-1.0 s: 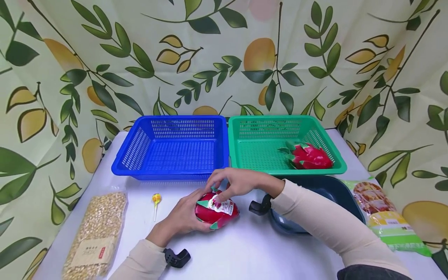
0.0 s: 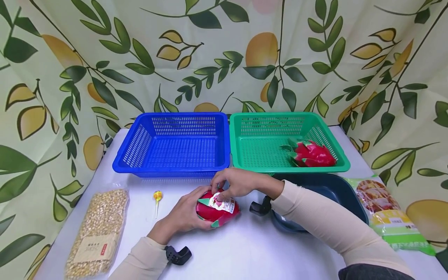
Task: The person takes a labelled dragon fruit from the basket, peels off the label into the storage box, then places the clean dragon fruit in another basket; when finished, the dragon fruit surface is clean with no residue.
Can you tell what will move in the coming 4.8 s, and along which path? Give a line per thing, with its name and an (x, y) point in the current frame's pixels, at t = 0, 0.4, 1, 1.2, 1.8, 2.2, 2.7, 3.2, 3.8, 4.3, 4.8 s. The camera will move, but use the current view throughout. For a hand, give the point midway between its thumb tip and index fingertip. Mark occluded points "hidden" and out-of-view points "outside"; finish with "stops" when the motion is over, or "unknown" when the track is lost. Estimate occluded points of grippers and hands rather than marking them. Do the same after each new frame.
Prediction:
white and red fruit label: (222, 204) (223, 204) (225, 205) (226, 203) (240, 188) (276, 193) (306, 202) stops
right hand: (217, 201) (219, 200) (222, 200) (224, 200) (242, 182) (277, 187) (307, 194) (313, 200) (307, 202) (305, 198) (316, 191)

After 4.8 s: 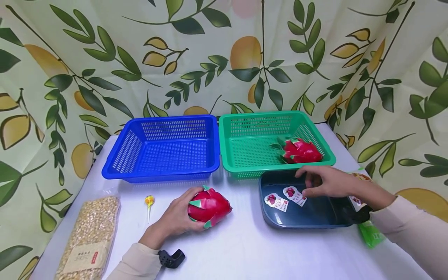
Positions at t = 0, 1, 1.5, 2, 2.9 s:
red dragon fruit: (209, 208) (212, 210) (228, 188) (262, 141) (273, 152)
left hand: (207, 209) (212, 212) (227, 189) (260, 139) (269, 152)
right hand: (303, 186) (327, 158) stops

